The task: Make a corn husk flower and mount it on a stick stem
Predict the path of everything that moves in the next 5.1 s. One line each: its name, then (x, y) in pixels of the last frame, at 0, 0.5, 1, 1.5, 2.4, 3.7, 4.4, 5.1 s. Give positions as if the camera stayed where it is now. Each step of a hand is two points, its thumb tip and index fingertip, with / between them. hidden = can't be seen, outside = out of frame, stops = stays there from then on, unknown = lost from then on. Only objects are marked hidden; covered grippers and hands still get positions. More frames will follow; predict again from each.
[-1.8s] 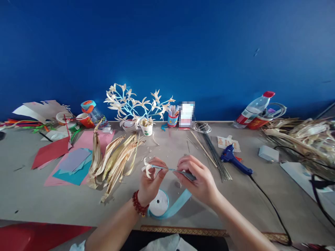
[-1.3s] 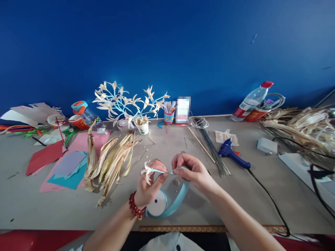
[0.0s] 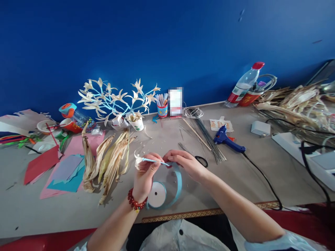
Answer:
corn husk flower with blue-wrapped stem: (144, 160) (144, 156) (145, 155) (144, 153) (146, 149) (149, 151) (148, 152) (154, 181)
black-handled scissors: (196, 158) (196, 158) (196, 158) (193, 160) (188, 168) (165, 151) (164, 149) (170, 164)
left hand: (158, 161)/(159, 165) (158, 158)/(157, 160) (158, 158)/(158, 159) (155, 155)/(154, 155) (157, 154)/(155, 156) (161, 157)/(158, 160) (160, 157)/(157, 160) (165, 169)/(168, 174)
right hand: (169, 157)/(166, 162) (167, 158)/(165, 162) (165, 159)/(164, 162) (198, 163)/(201, 163) (190, 176)/(192, 172) (160, 163)/(167, 154) (161, 160)/(167, 151) (172, 177)/(173, 163)

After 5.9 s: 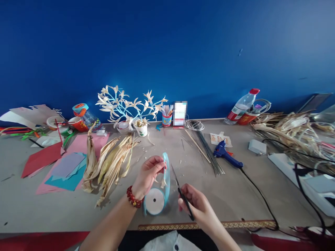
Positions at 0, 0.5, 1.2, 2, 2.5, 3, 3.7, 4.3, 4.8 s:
corn husk flower with blue-wrapped stem: (164, 178) (166, 181) (168, 185) (167, 184) (167, 185) (166, 186) (163, 189) (155, 191) (153, 190)
black-handled scissors: (182, 194) (176, 187) (173, 182) (173, 181) (173, 181) (172, 182) (173, 182) (175, 183) (178, 185)
left hand: (164, 163)/(163, 162) (166, 166)/(164, 165) (167, 167)/(165, 166) (167, 167)/(165, 166) (167, 166)/(165, 166) (168, 166)/(165, 167) (168, 168)/(166, 170) (167, 171)/(164, 171) (167, 174)/(166, 173)
right hand: (176, 198)/(183, 201) (171, 191)/(178, 194) (169, 185)/(175, 188) (167, 184)/(176, 187) (166, 186)/(178, 188) (166, 185)/(176, 187) (170, 185)/(175, 187) (172, 188)/(179, 188) (174, 192)/(181, 189)

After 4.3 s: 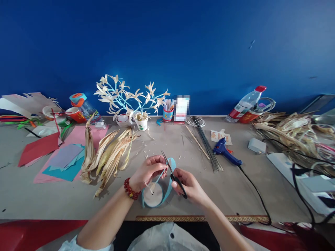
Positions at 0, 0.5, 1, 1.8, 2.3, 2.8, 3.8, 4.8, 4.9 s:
corn husk flower with blue-wrapped stem: (154, 185) (152, 184) (154, 183) (153, 182) (154, 164) (165, 160) (168, 163) (171, 167) (172, 167)
black-handled scissors: (175, 178) (178, 180) (183, 170) (177, 159) stops
left hand: (167, 166)/(164, 166) (167, 169)/(166, 168) (168, 167)/(166, 166) (170, 170)/(167, 169) (163, 157)/(167, 160) (166, 163)/(168, 164) (166, 167)/(168, 168) (170, 171)/(172, 169) (170, 171)/(172, 169)
right hand: (172, 183)/(178, 183) (173, 187)/(180, 184) (176, 175)/(186, 175) (174, 174)/(171, 169) (171, 164)/(173, 165) (169, 165)/(169, 166) (175, 169)/(172, 163) (179, 171)/(175, 171) (179, 172)/(175, 172)

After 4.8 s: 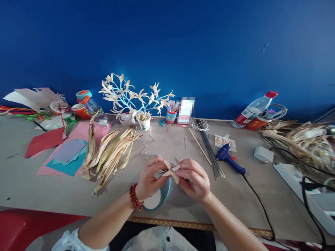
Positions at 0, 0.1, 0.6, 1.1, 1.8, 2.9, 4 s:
corn husk flower with blue-wrapped stem: (171, 172) (172, 172) (172, 174) (172, 175) (172, 176) (173, 136) (174, 135)
black-handled scissors: (178, 162) (178, 162) (178, 162) (178, 162) (178, 162) (178, 162) (190, 178)
left hand: (170, 174)/(172, 172) (170, 174)/(172, 172) (170, 174)/(172, 176) (171, 174)/(172, 178) (171, 174)/(171, 179) (161, 157)/(163, 158) (151, 148)/(150, 152)
right hand: (179, 175)/(174, 175) (179, 176)/(175, 176) (180, 179)/(174, 178) (179, 180)/(174, 178) (180, 180)/(174, 178) (179, 143)/(178, 144) (171, 175)/(175, 177)

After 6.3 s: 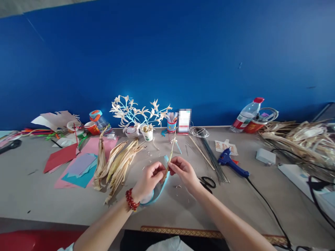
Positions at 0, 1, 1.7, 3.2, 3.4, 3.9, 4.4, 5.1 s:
narrow corn husk strip: (171, 155) (185, 152) (186, 154) (168, 158) (167, 158) (167, 159) stops
left hand: (166, 170)/(165, 175) (172, 167)/(174, 170) (173, 167)/(173, 169) (173, 169)/(171, 168) (172, 168)/(170, 169) (172, 169)/(170, 173) (171, 169)/(170, 174) (173, 171)/(171, 175)
right hand: (169, 162)/(170, 166) (175, 163)/(180, 166) (177, 164)/(176, 161) (174, 168)/(176, 169) (174, 169)/(175, 171) (174, 170)/(176, 172) stops

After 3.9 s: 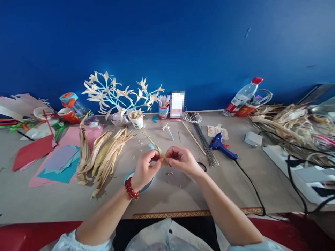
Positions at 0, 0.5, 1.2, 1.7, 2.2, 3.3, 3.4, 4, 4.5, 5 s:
narrow corn husk strip: (158, 149) (157, 148) (159, 150) (201, 152) (203, 119) (187, 130) (188, 130) (181, 137) (183, 153) (184, 147)
left hand: (163, 158)/(162, 163) (162, 159)/(161, 164) (164, 161)/(163, 165) (155, 154)/(156, 157) (127, 151)/(125, 151) (164, 153)/(164, 155) (165, 154)/(165, 151) (165, 155)/(169, 157) (166, 154)/(167, 156) (167, 158)/(165, 162)
right hand: (166, 160)/(167, 161) (167, 160)/(168, 161) (166, 161)/(169, 161) (216, 153)/(213, 156) (207, 141)/(210, 144) (179, 143)/(182, 147) (177, 145)/(180, 148) (172, 152)/(175, 153) (170, 150)/(167, 151) (176, 146)/(177, 155)

